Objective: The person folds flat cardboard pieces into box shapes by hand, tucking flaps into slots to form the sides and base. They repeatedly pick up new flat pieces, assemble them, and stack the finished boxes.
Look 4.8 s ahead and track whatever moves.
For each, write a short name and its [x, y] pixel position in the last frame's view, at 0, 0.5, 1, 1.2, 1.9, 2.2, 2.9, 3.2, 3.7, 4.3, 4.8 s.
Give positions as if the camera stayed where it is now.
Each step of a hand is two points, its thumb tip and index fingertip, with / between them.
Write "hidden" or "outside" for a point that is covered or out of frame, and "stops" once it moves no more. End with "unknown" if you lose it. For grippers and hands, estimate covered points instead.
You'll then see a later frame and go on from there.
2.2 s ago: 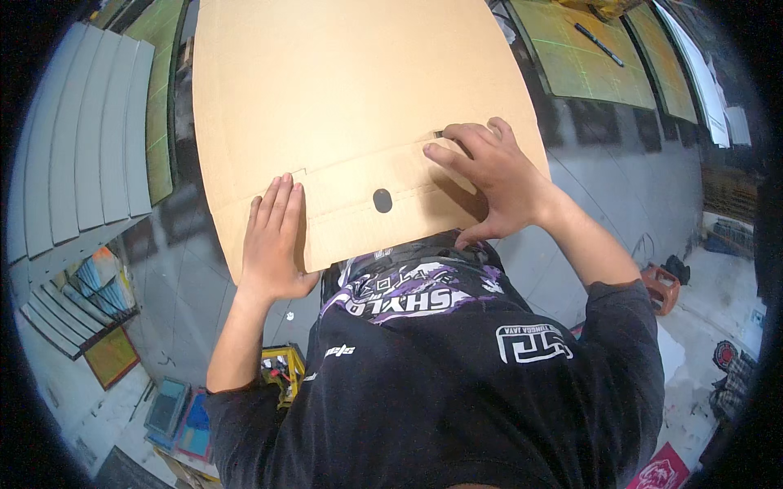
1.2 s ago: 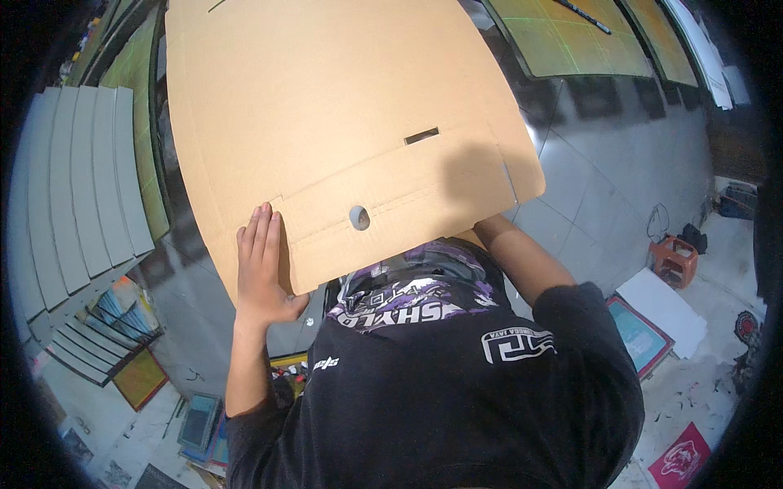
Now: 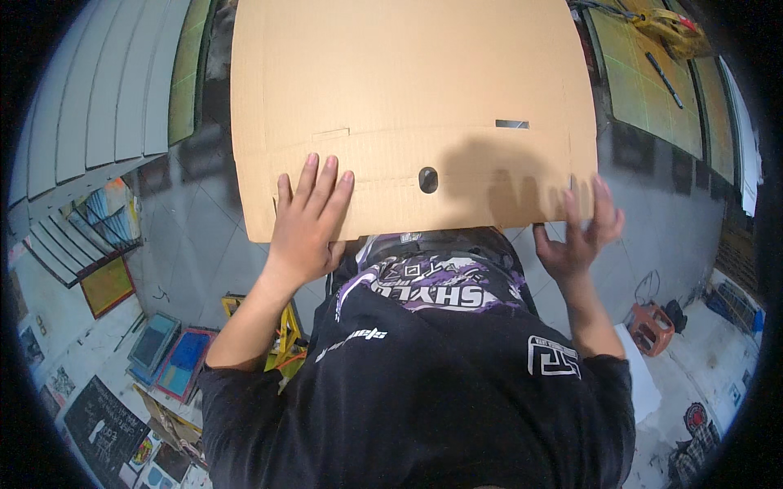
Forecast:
white and brown cardboard pizza box: [410, 55] [403, 53] outside outside [393, 8] [409, 12] outside outside outside [443, 38] [446, 64]
left hand: [334, 235]/[346, 173] [327, 221]/[345, 179] [325, 90]/[318, 94] [324, 73]/[321, 76] [252, 154]/[244, 134] [254, 118]/[246, 106] [225, 123]/[227, 91] [149, 138]/[199, 79] [266, 72]/[268, 49] [279, 189]/[291, 156] [312, 130]/[295, 120]
right hand: [543, 215]/[561, 193] [555, 199]/[525, 173] [545, 101]/[536, 92] [540, 84]/[530, 80] [603, 130]/[597, 120] [616, 118]/[603, 91] [556, 142]/[558, 124] [586, 148]/[591, 134] [561, 151]/[574, 139] [591, 153]/[594, 138] [576, 141]/[578, 115]

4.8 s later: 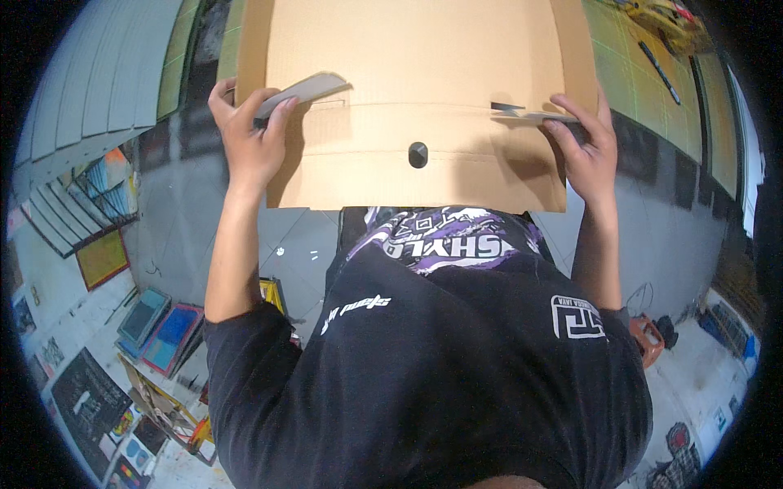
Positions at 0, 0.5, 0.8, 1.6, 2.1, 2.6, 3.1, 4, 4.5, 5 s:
white and brown cardboard pizza box: [414, 43] [409, 67] [405, 41] [405, 44] [416, 35] [412, 33] [415, 30] [419, 29] [409, 33] [403, 15]
left hand: [288, 104]/[273, 94] [277, 113]/[281, 85] [245, 126]/[277, 92] [290, 183]/[314, 136] [357, 154]/[327, 103] [222, 161]/[204, 121] [253, 119]/[258, 111] [278, 172]/[259, 69] [283, 149]/[245, 85] [252, 95]/[250, 89]
right hand: [552, 124]/[554, 98] [559, 118]/[563, 99] [587, 126]/[576, 102] [593, 147]/[580, 148] [589, 148]/[578, 155] [604, 151]/[588, 137] [587, 145]/[592, 123] [568, 188]/[587, 111] [567, 150]/[616, 119] [580, 121]/[610, 112]

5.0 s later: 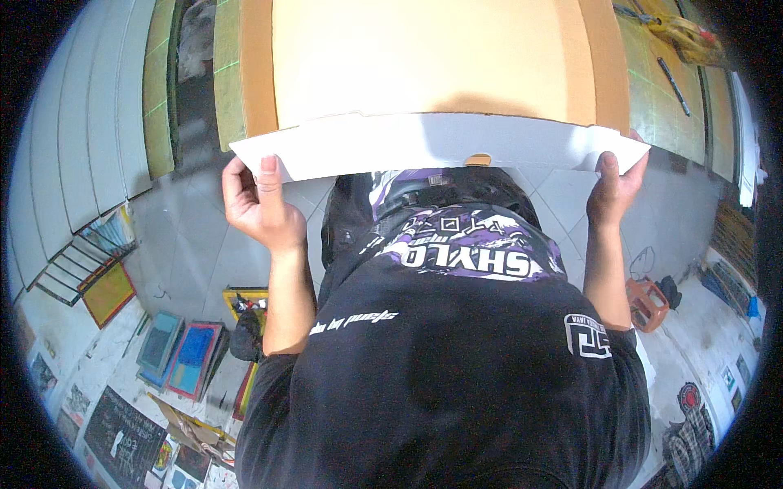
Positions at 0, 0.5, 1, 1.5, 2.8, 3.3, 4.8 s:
white and brown cardboard pizza box: [426, 46] [410, 47] [412, 50] [404, 60] outside outside outside
left hand: [263, 160]/[255, 146] [260, 169]/[254, 151] [324, 175]/[270, 127] [312, 189]/[320, 142] [251, 137]/[241, 97] outside outside
right hand: [599, 148]/[625, 131] [602, 161]/[633, 145] [543, 172]/[595, 132] [565, 183]/[561, 140] [584, 134]/[606, 102] outside outside

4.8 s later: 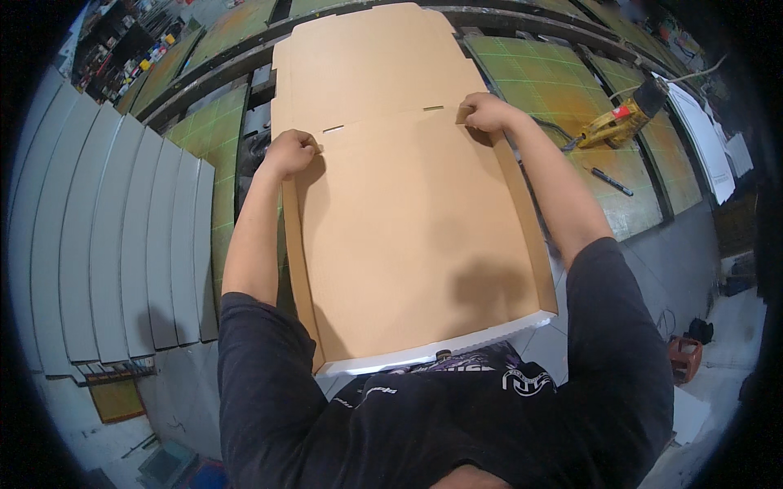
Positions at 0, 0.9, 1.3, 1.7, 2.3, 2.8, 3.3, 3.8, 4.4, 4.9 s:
white and brown cardboard pizza box: [401, 189] [401, 174] [402, 162] [392, 156] [394, 162] [396, 177] [409, 221] [414, 244] [418, 258] [411, 236]
left hand: [308, 150]/[314, 147] [287, 131]/[279, 131] [284, 110]/[283, 107] [271, 107]/[268, 91] [252, 114]/[274, 102] [243, 126]/[268, 117] [282, 176]/[268, 165] [245, 298]/[263, 275] [334, 343]/[305, 299] [331, 307]/[329, 277]
right hand: [473, 122]/[462, 119] [481, 86]/[485, 81] [486, 73]/[484, 68] [485, 80]/[486, 70] [521, 65]/[485, 66] [516, 64]/[488, 62] [491, 130]/[498, 117] [563, 215]/[547, 185] [518, 286]/[517, 238] [529, 259]/[501, 244]

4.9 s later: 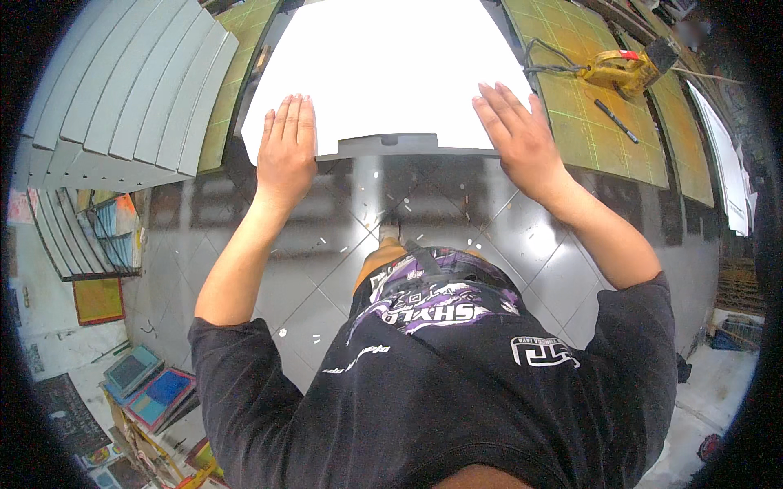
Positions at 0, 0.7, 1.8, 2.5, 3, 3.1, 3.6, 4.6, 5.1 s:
white and brown cardboard pizza box: [389, 67] [388, 54] [389, 53] [388, 61] [392, 57] [391, 59] [386, 64] [393, 67] [382, 46]
left hand: [302, 132]/[307, 96] [302, 145]/[267, 83] [312, 130]/[280, 101] [304, 128]/[280, 102] [372, 76]/[368, 55] [373, 77]/[368, 57] [379, 82]/[369, 64] [368, 103]/[365, 77] [283, 129]/[265, 120]
right hand: [512, 134]/[479, 100] [502, 126]/[512, 59] [488, 121]/[503, 86] [490, 116]/[501, 89] [413, 74]/[410, 52] [413, 75]/[410, 53] [417, 78]/[414, 61] [416, 97]/[423, 72] [481, 116]/[504, 85]

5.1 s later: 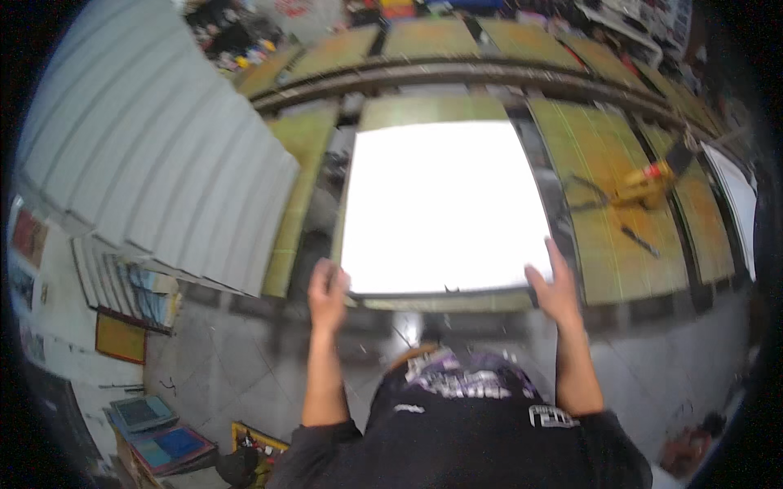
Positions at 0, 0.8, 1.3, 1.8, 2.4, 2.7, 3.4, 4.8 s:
left hand: [350, 275]/[331, 260] [66, 160]/[34, 181] [114, 223]/[87, 221] [145, 281]/[123, 280] [352, 468]/[356, 467] outside [653, 414]/[649, 408] [696, 445]/[694, 442]

